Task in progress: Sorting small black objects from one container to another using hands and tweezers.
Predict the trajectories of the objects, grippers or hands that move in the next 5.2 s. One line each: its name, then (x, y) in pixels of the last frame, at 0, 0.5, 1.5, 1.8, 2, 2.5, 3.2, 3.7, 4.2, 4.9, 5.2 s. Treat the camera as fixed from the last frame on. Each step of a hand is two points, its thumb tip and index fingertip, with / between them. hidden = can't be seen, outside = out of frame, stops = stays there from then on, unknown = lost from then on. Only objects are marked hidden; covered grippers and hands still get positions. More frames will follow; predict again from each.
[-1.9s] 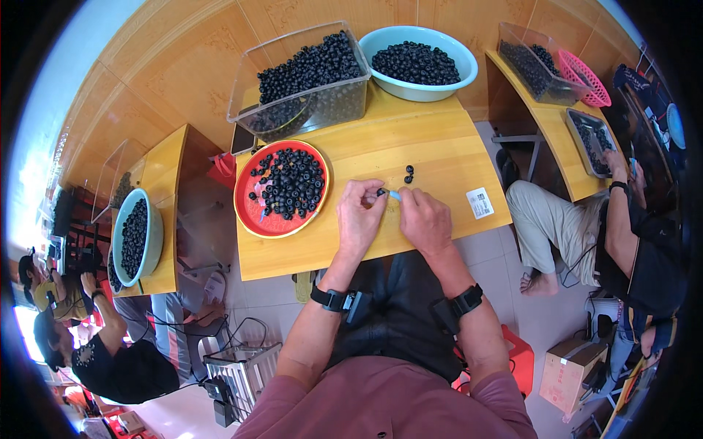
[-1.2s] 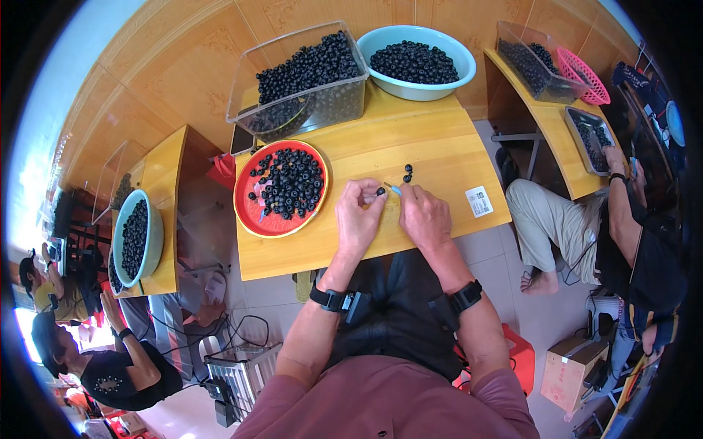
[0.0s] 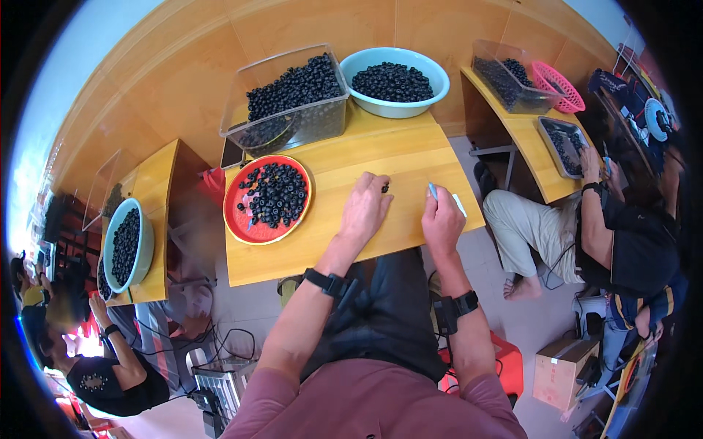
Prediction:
light blue pen-like tool: (434, 192) (403, 190) (385, 194) (383, 197) (381, 200) (377, 202) (382, 198) (383, 197) (391, 193) (403, 186) (403, 186)
small black bead: (384, 189) (370, 197) (358, 204) (362, 195) (366, 197) (366, 198) (364, 197) (364, 197) hidden hidden hidden
left hand: (390, 198)/(387, 182) (370, 193)/(364, 187) (363, 209)/(355, 199) (367, 199)/(360, 190) (369, 201)/(363, 189) (368, 202)/(363, 188) (366, 201)/(358, 187) (367, 200)/(364, 194) (308, 193)/(305, 189) (388, 184)/(383, 174) (385, 186)/(383, 179)
right hand: (432, 192)/(433, 188) (406, 195)/(408, 191) (395, 200)/(395, 198) (393, 201)/(394, 203) (389, 204)/(391, 205) (385, 205)/(387, 205) (392, 204)/(392, 201) (393, 204)/(393, 202) (399, 200)/(398, 197) (406, 189)/(407, 185) (405, 190)/(406, 186)

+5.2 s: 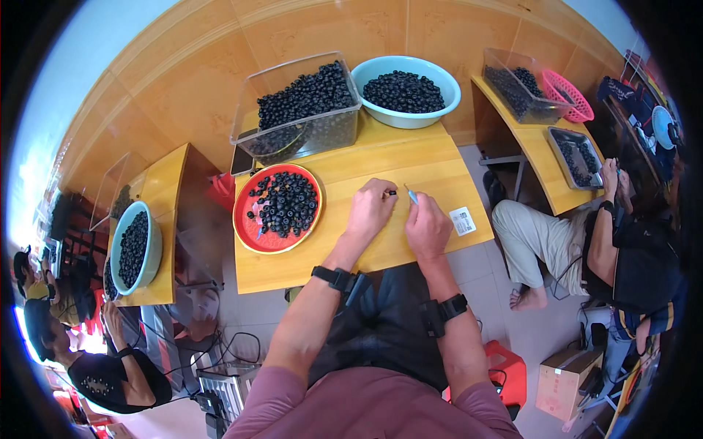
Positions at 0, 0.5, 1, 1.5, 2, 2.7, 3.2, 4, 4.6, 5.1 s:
light blue pen-like tool: (413, 198) (398, 203) (387, 213) (393, 206) (393, 207) (393, 209) (392, 210) (386, 214) (396, 205) (404, 201)
small black bead: (391, 193) (374, 207) (376, 208) (374, 209) (375, 208) (370, 207) (370, 206) (375, 209) (368, 204) hidden
left hand: (395, 196)/(393, 189) (377, 211)/(371, 198) (378, 213)/(372, 198) (378, 213)/(370, 198) (377, 212)/(375, 205) (377, 211)/(370, 204) (374, 208)/(369, 198) (377, 214)/(371, 201) (372, 206)/(370, 200) (260, 209)/(253, 202)
right hand: (415, 201)/(417, 198) (402, 206)/(405, 205) (395, 217)/(398, 217) (402, 213)/(402, 211) (403, 213)/(404, 214) (403, 214)/(404, 214) (401, 215)/(403, 214) (394, 217)/(397, 217) (404, 210)/(404, 205) (407, 204)/(410, 194)

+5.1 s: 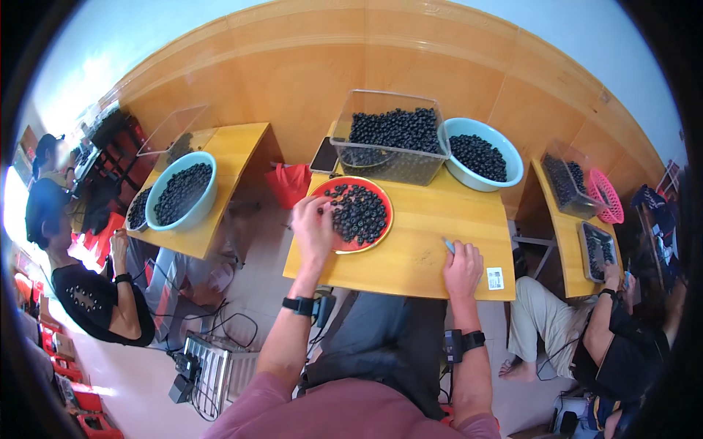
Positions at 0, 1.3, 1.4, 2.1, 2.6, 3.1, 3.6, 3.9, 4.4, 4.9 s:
light blue pen-like tool: (450, 247) (430, 245) (431, 246) (432, 250) (443, 256) (454, 263) stops
red floral plate: (350, 214) (330, 216) (332, 217) (367, 203) (428, 213) (509, 174) (513, 151) (497, 139) (516, 131) (390, 215)
batch of black beads: (359, 214) (339, 214) (342, 215) (383, 202) (438, 212) (515, 179) (494, 156) hidden hidden hidden
left hand: (328, 210)/(324, 201) (297, 226)/(289, 214) (294, 226)/(287, 215) (322, 215)/(319, 193) (386, 227)/(375, 203) (347, 238)/(338, 217) (336, 254)/(329, 237) (336, 254)/(328, 239) (337, 254)/(329, 240) (333, 237)/(323, 218)
right hand: (450, 251)/(455, 244) (436, 252)/(438, 250) (434, 252)/(437, 250) (434, 257)/(439, 253) (472, 236)/(459, 231) (535, 194)/(528, 191) (527, 155)/(531, 158) (506, 144)/(518, 141) (528, 155)/(534, 143) (424, 215)/(418, 211)

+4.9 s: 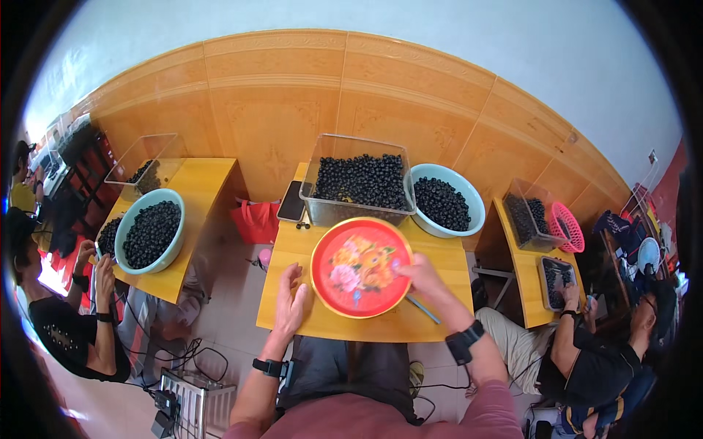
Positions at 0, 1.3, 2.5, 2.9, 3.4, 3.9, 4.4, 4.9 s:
red floral plate: (361, 268) (335, 264) stops
handful of black beads: hidden hidden (396, 194) (409, 193) (405, 253) (386, 246) (383, 253) (388, 257)
left hand: (306, 285)/(296, 266) (336, 311)/(339, 295) stops
right hand: (393, 266)/(387, 261) (362, 212)/(368, 193) (386, 184)/(387, 182) (397, 184)/(399, 181) (391, 246)/(393, 244) (382, 248)/(386, 241) (383, 258)/(383, 244) (369, 202)/(374, 182)

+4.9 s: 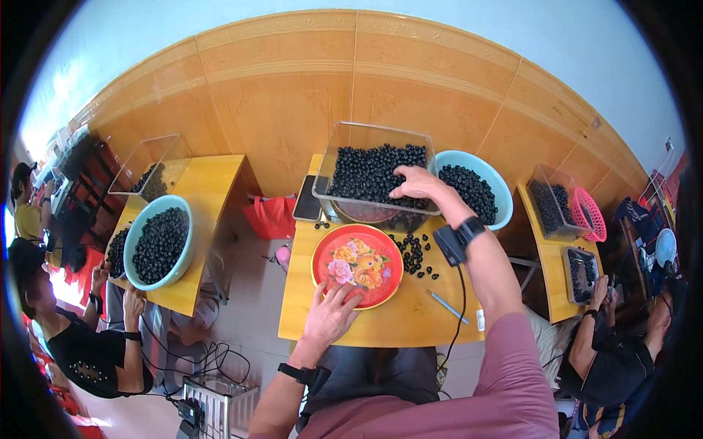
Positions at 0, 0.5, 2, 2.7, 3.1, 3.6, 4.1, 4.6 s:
handful of black beads: hidden hidden (432, 238) (418, 248) (415, 252) hidden hidden hidden
right hand: (390, 196)/(394, 172) (391, 209)/(383, 194) (423, 242)/(425, 238) (413, 251)/(415, 243) (410, 258)/(412, 247) (388, 194)/(388, 170) (368, 209)/(375, 184) (378, 202)/(371, 199)

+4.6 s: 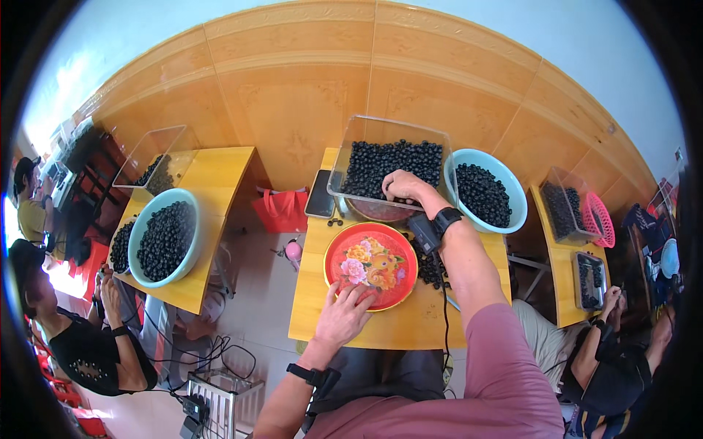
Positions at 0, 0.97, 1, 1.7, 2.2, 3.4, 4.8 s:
light blue pen-like tool: (455, 305) (455, 305) (455, 305) (455, 305) (455, 305) (455, 305) (444, 242)
handful of black beads: (392, 190) (439, 249) (435, 250) (420, 255) hidden hidden hidden
right hand: (391, 200)/(384, 196) (435, 255)/(434, 250) (431, 258)/(429, 253) (421, 262)/(414, 251) (440, 244)/(444, 227) (437, 269)/(444, 248) (451, 246)/(449, 241)

